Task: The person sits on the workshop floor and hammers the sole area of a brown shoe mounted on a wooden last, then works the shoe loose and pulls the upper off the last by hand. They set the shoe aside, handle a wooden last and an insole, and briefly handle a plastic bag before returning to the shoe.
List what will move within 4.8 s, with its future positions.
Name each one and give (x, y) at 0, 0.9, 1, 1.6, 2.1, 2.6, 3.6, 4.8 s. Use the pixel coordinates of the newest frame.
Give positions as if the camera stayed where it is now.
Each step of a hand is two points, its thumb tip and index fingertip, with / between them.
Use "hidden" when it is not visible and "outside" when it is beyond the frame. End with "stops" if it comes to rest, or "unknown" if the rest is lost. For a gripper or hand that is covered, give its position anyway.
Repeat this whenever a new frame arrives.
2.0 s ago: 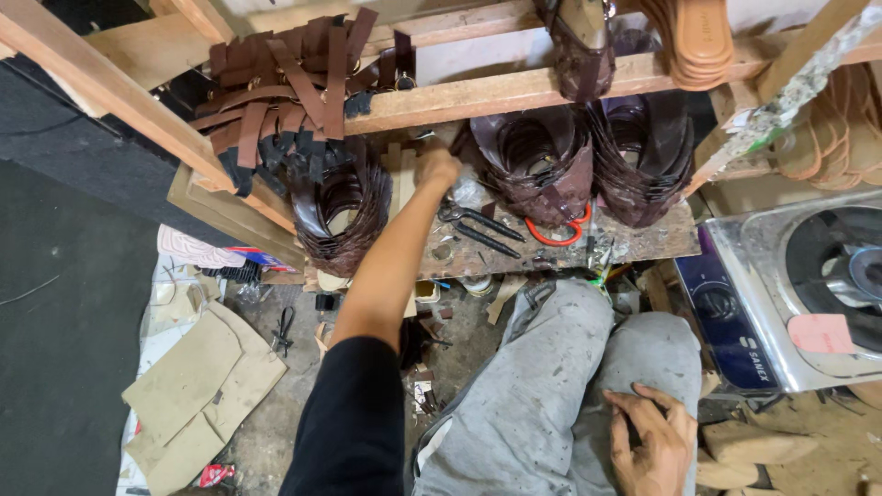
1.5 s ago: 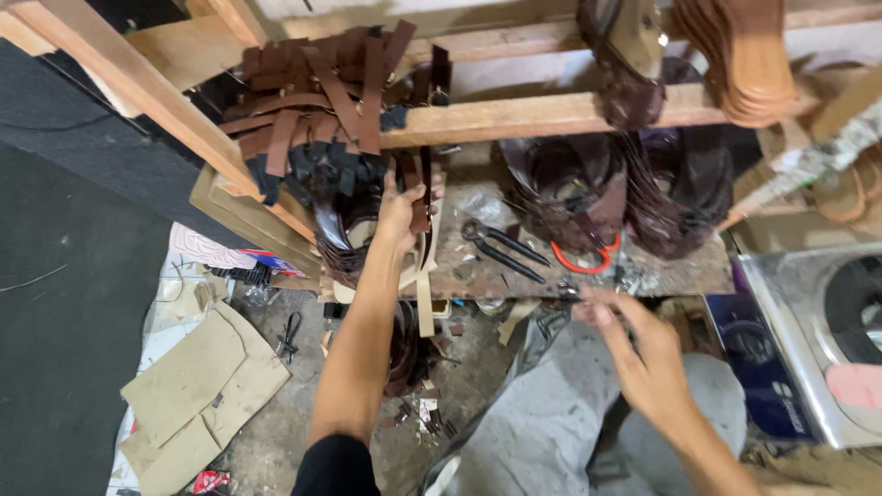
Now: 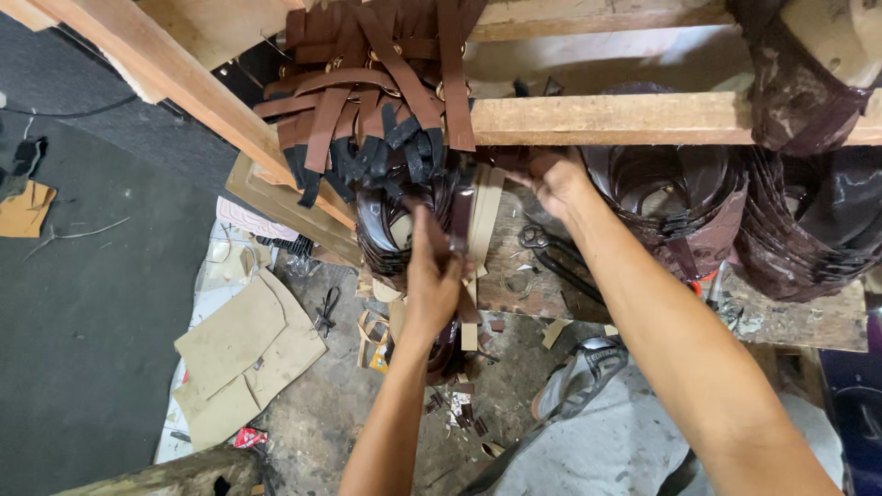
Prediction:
bunch of brown buckled straps: (489, 168) (505, 177) (504, 175) (511, 221) (504, 211) (502, 201) (504, 190) (517, 207)
left hand: (458, 254)/(419, 205) (466, 82)/(467, 70) (459, 90)/(458, 80) (467, 119)/(460, 82) (455, 114)/(453, 94) (440, 101)/(442, 88) (452, 104)/(434, 69) outside/(575, 454)
right hand: (528, 148)/(515, 133) (533, 142)/(543, 122) (529, 156)/(544, 132) (472, 165)/(491, 134) (491, 124)/(480, 104) (494, 142)/(492, 116) (481, 93)/(475, 93) outside

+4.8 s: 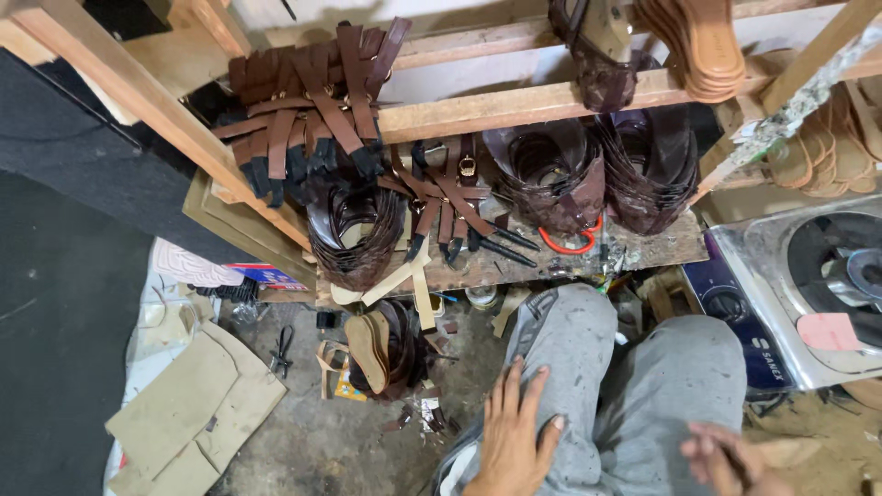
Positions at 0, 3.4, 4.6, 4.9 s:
pair of beige insoles: hidden outside (466, 66) (448, 131)
tan insole with beige underside: hidden outside (782, 401) (682, 350)
left hand: (553, 415)/(532, 364) (785, 441)/(784, 394) (466, 63)/(399, 33) (643, 339)/(619, 274)
right hand: (696, 421)/(687, 405) outside outside (713, 477)/(744, 445)

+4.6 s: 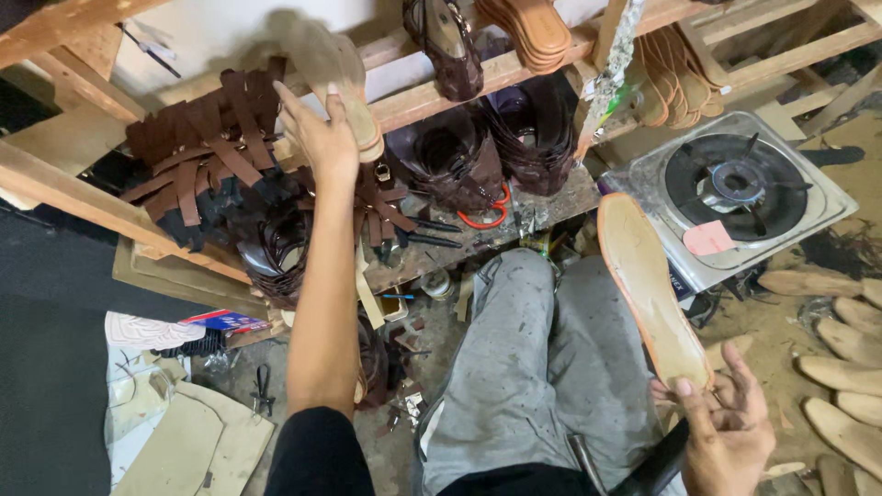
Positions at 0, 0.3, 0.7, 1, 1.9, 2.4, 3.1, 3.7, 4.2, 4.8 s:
pair of beige insoles: (338, 85) (335, 147) stops
tan insole with beige underside: (650, 292) (558, 272) (529, 327) (523, 320) (510, 340) (505, 324) (507, 305) (544, 337) (547, 332) (553, 326)
left hand: (331, 84)/(266, 72) (520, 270)/(496, 224) (522, 314)/(525, 294) (520, 310)/(517, 289) (446, 281)/(473, 273) (454, 291)/(505, 274) (466, 266)/(516, 254) (513, 304)/(558, 307) (513, 303)/(566, 311) (514, 299)/(576, 305)
right hand: (684, 382)/(721, 350) (606, 364)/(624, 332) (572, 337)/(546, 334) (552, 351)/(546, 367) (574, 401)/(552, 394) (546, 410)/(537, 386) (623, 392)/(616, 368) (642, 454)/(641, 440) (629, 413)/(620, 411) outside

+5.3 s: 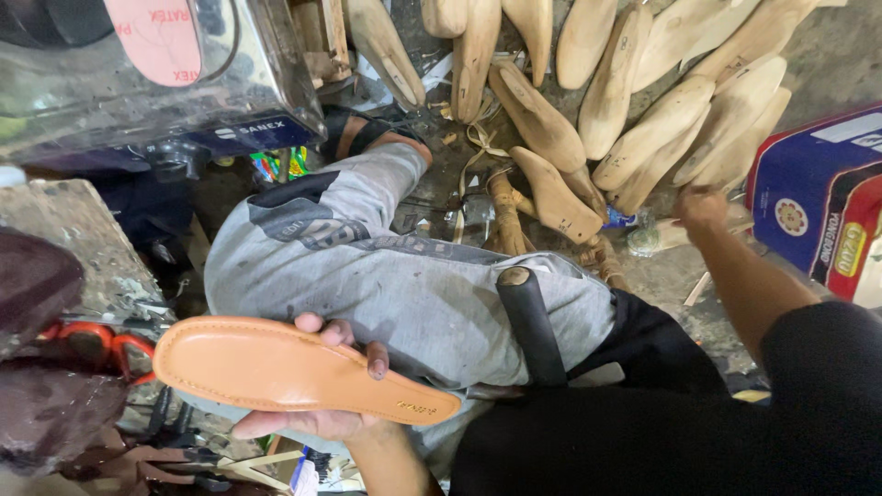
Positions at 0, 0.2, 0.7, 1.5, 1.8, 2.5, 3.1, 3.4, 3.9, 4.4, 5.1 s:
tan insole with beige underside: (296, 369) (297, 370) (331, 349) (292, 470) outside outside hidden hidden hidden hidden outside
wooden shoe last: (737, 113) (740, 109) (690, 159) (344, 459) outside outside (292, 451) (293, 444) (294, 439) outside (328, 477)
left hand: (236, 438)/(269, 334) (233, 434)/(273, 328) (261, 391)/(283, 298) outside/(235, 431) outside outside (201, 486)/(203, 424) (206, 491)/(210, 422) (213, 471)/(215, 402) outside outside
right hand: (684, 173)/(692, 170) (700, 152)/(731, 145) (709, 147)/(699, 161) outside/(363, 458) outside/(372, 489) outside (434, 461)/(376, 430) (427, 428)/(379, 417) (423, 447)/(374, 421) (479, 485)/(414, 392) (490, 473)/(409, 372)

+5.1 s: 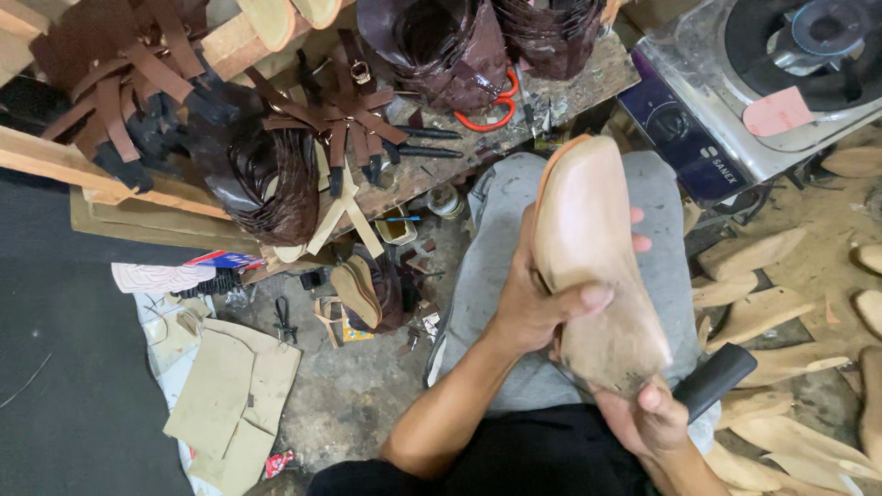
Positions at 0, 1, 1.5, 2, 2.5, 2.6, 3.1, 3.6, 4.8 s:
tan insole with beige underside: (558, 158) (593, 188) (565, 195) (571, 192) (575, 191) (571, 197) (563, 206) (612, 195) (573, 205)
wooden shoe last: (599, 262) (592, 204) (565, 210) (571, 199) (576, 201) (571, 207) (558, 219) (539, 221) (567, 219)
black-handled hammer: (708, 384) (708, 384) (708, 384) (708, 384) (708, 384) (708, 384) (708, 384) (708, 384) (590, 208)
left hand: (602, 298)/(586, 187) (501, 142)/(527, 115) (516, 225)/(502, 179) (518, 228)/(502, 180) (522, 225)/(508, 179) (518, 225)/(505, 179) (524, 232)/(511, 184) (523, 233)/(510, 184) (535, 230)/(521, 182)
right hand: (648, 391)/(607, 309) (620, 250)/(566, 193) (625, 254)/(556, 201) (528, 130)/(530, 120) (516, 136)/(519, 118) (515, 127)/(513, 112) (523, 185)/(526, 175) (523, 196)/(524, 182) (584, 233)/(599, 205)

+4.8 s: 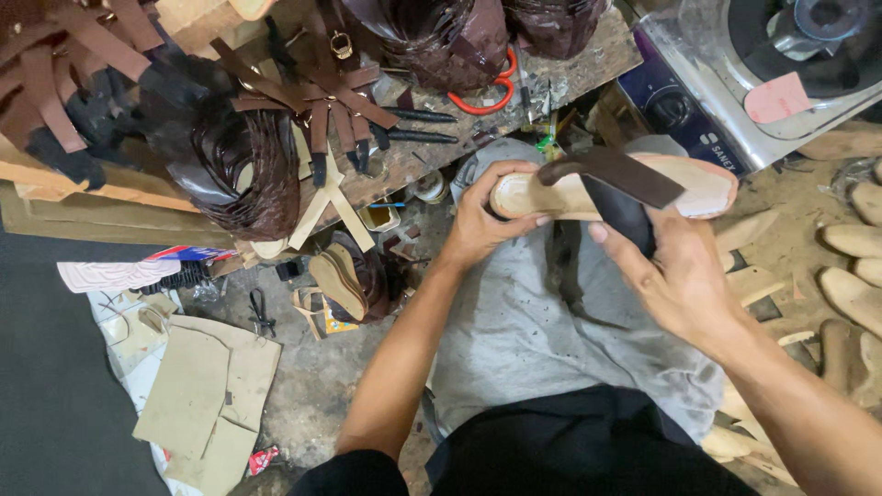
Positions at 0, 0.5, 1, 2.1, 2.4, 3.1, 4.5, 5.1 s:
tan insole with beige underside: (586, 196) (579, 192) (629, 193) (628, 223) (631, 267) hidden hidden hidden
wooden shoe last: (579, 209) (577, 206) (626, 208) (617, 316) (609, 336) (608, 189) stops
black-handled hammer: (620, 204) (615, 202) (658, 409) (617, 384) stops
left hand: (545, 222)/(530, 170) (542, 221)/(528, 169) (587, 245)/(655, 169) (630, 340)/(647, 226) (620, 351)/(626, 243) (518, 200)/(492, 176) (440, 195)/(439, 174) (433, 204)/(432, 183)
right hand: (610, 229)/(623, 198) (579, 217)/(588, 173) (674, 390)/(683, 390) (692, 332)/(760, 206) (670, 304)/(666, 262) (703, 176)/(717, 169) (653, 230)/(650, 225) (652, 231)/(648, 229)

